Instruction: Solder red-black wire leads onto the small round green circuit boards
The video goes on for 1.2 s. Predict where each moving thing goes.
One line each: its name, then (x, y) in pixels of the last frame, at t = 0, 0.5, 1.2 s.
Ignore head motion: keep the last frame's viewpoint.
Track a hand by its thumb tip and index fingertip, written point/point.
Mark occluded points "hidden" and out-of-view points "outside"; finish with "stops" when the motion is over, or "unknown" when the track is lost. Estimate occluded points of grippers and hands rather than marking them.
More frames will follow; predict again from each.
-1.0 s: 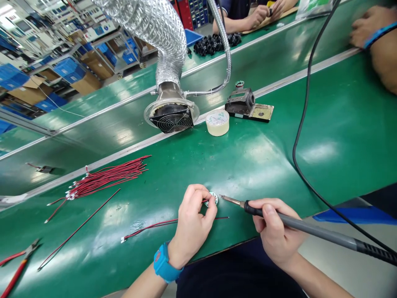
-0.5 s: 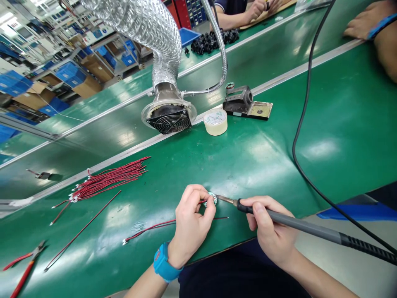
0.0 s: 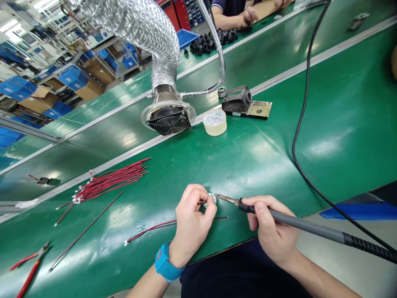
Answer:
gray soldering iron: (289, 220) (278, 213) (261, 145)
small round green circuit board: (211, 199) (210, 201) (185, 196)
left hand: (209, 198)/(210, 206) (208, 197)/(209, 206) (192, 194)/(194, 190)
right hand: (255, 202)/(242, 204) (251, 197)/(240, 196) (244, 134)/(237, 125)

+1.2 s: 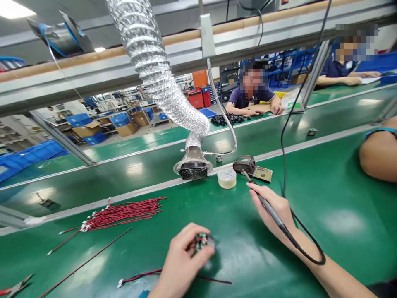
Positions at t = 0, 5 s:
gray soldering iron: (267, 206) (284, 211)
small round green circuit board: (202, 242) (201, 211)
left hand: (208, 240)/(209, 238) (207, 215)/(202, 208)
right hand: (253, 195)/(248, 186) (272, 214)/(268, 191)

